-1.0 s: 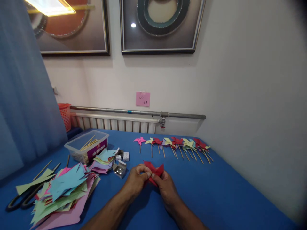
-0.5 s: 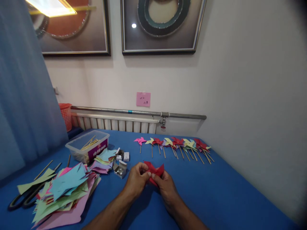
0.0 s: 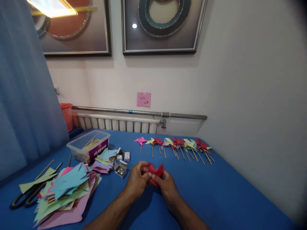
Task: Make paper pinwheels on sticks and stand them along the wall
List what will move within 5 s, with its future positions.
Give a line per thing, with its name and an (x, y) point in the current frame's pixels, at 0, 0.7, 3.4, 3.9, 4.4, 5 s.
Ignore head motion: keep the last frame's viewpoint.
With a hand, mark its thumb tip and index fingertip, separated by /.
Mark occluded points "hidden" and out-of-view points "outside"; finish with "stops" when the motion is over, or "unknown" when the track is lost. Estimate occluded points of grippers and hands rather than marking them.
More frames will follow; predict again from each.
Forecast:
left hand: (152, 173)/(150, 166) (151, 172)/(150, 166) (96, 142)/(95, 144) unknown

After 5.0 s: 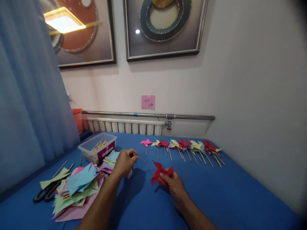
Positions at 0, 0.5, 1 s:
thin wooden stick: (140, 158) (141, 169) (149, 164)
left hand: (137, 156)/(138, 156) (141, 165)/(140, 167) (149, 166)/(151, 171)

